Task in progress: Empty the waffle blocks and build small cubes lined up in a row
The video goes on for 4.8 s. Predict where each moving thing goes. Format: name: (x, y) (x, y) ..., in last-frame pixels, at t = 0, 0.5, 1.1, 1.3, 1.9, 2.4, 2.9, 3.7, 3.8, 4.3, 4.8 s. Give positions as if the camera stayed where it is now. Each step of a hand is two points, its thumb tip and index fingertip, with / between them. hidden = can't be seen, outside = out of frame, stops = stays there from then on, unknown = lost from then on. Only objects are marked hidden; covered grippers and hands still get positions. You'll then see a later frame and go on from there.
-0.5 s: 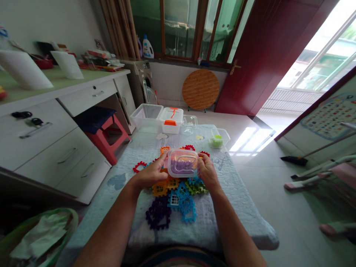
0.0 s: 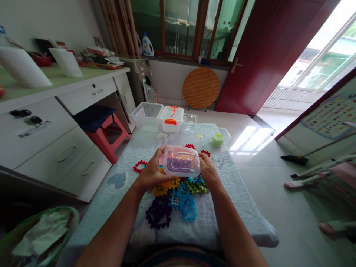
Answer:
small clear box with pink latches: (180, 162) (166, 162) (165, 158) (155, 154) (173, 162) (174, 165) (175, 166) (175, 163) (175, 163) (176, 161) (175, 159)
clear lid with handle: (182, 160) (182, 160) (192, 157) (191, 159) (175, 159) (175, 163) (177, 164) (175, 160) (175, 161) (177, 159) (175, 156)
bunch of purple waffle blocks: (181, 163) (164, 164) (183, 166) (178, 164) stops
left hand: (174, 176)/(171, 148) (172, 174)/(173, 147) (163, 166)/(175, 145) (157, 165)/(161, 138) (174, 177)/(164, 146) (175, 182)/(159, 146) (173, 182)/(161, 149) (171, 179)/(155, 146) (171, 179)/(157, 147) (170, 174)/(160, 146) (168, 170)/(158, 145)
right hand: (199, 157)/(194, 157) (191, 156)/(187, 157) (199, 156)/(194, 156) (197, 156)/(192, 157) (188, 154)/(180, 150) (186, 156)/(178, 153) (194, 157)/(190, 146) (194, 154)/(189, 153) (194, 154)/(188, 153) (195, 152)/(189, 150) (192, 151)/(187, 150)

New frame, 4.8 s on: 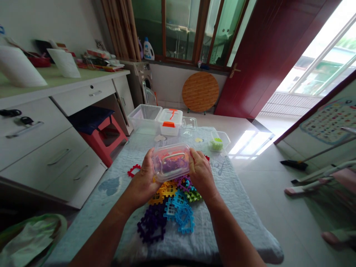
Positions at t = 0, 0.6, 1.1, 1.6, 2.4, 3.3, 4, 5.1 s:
small clear box with pink latches: (171, 163) (195, 138) (207, 122) (210, 122) hidden (205, 130) stops
clear lid with handle: (171, 160) (195, 134) (208, 119) (211, 120) hidden (206, 127) stops
open clear plastic tub: (220, 142) (220, 142) (220, 142) (220, 142) (220, 142) (220, 142) (220, 142) (210, 142)
bunch of lime green waffle blocks: (216, 145) (216, 145) (216, 145) (216, 145) (216, 145) (216, 145) (216, 145) (205, 148)
left hand: (164, 176)/(154, 148) (154, 156)/(148, 143) (149, 159)/(148, 154) (149, 161)/(149, 156) (149, 161)/(150, 157) (150, 161)/(150, 157) (151, 156)/(150, 152) (151, 156)/(152, 155)
right hand: (189, 156)/(184, 154) (206, 141)/(209, 143) (207, 128)/(210, 130) (208, 123)/(206, 124) unknown

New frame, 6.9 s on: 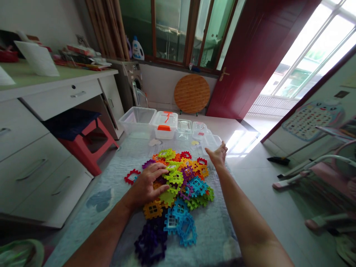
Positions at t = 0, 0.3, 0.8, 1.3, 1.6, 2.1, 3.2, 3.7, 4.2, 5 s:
bunch of purple waffle blocks: (186, 176) (186, 176) (184, 179) (183, 181) (182, 182) (187, 186) (158, 179) (157, 175) (156, 179) hidden
left hand: (168, 186)/(169, 174) (167, 184)/(168, 171) (165, 182)/(164, 165) (164, 185)/(167, 165) (158, 176)/(157, 164) (160, 252)/(156, 202) (154, 183)/(142, 168) (163, 197)/(150, 165) (164, 188)/(151, 160) (127, 179)/(127, 168)
right hand: (205, 148)/(222, 141) (208, 145)/(224, 139) (177, 192)/(175, 162) (183, 183)/(174, 167) (194, 175)/(196, 158) (186, 189)/(196, 165) (177, 154)/(177, 151) (166, 158)/(170, 152) (167, 163)/(165, 151) (178, 190)/(172, 177)

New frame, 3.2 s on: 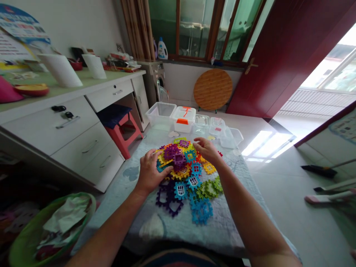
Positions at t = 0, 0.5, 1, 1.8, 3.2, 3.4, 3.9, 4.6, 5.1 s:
left hand: (172, 166)/(163, 153) (178, 179)/(169, 151) (180, 171)/(170, 146) (151, 159)/(151, 151) (183, 137)/(181, 136) (188, 141)/(182, 133) (192, 143)/(197, 141) (218, 250)/(224, 216) (207, 222)/(211, 216)
right hand: (193, 144)/(193, 142) (183, 147)/(186, 143) (183, 151)/(182, 140) (191, 174)/(187, 163) (215, 157)/(215, 152) (217, 155)/(221, 152) (213, 159)/(218, 149) (220, 154)/(217, 153) (214, 157)/(212, 156)

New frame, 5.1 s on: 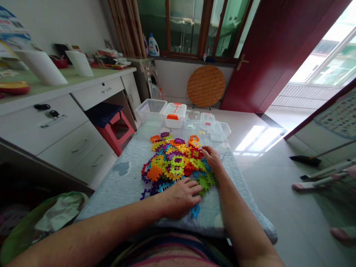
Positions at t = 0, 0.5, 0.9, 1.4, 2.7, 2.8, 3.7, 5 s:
pile of multicolored waffle blocks: (176, 168) (175, 166) (174, 168) (173, 165) (170, 162) (170, 161) (171, 162) (171, 164)
left hand: (193, 208)/(197, 202) (183, 178)/(192, 176) (172, 147)/(172, 144) (156, 203)/(159, 162) (160, 165)/(156, 158) (163, 156)/(159, 154) (168, 167)/(167, 153) (165, 139)/(163, 136)
right hand: (202, 150)/(201, 149) (196, 156)/(199, 144) (197, 150)/(198, 141) (198, 182)/(201, 154) (188, 152)/(187, 144) (177, 151)/(180, 139) (187, 156)/(190, 145) (193, 152)/(194, 154)

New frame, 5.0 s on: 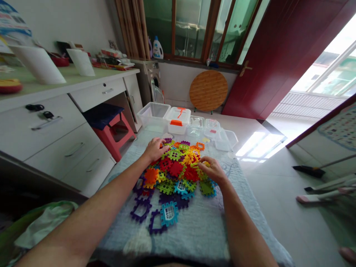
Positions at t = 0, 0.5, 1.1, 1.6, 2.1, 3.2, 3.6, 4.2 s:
left hand: (168, 147)/(166, 143) (186, 156)/(184, 153) (156, 195)/(153, 166) (159, 187)/(155, 166) (165, 178)/(164, 163) (157, 164)/(158, 157) (152, 155)/(152, 153) (152, 158)/(151, 156)
right hand: (199, 163)/(199, 165) (194, 168)/(196, 155) (190, 145)/(189, 144) (189, 154)/(190, 151) (185, 167)/(182, 165) (187, 160)/(183, 156) (208, 174)/(205, 164) (206, 166)/(204, 166)

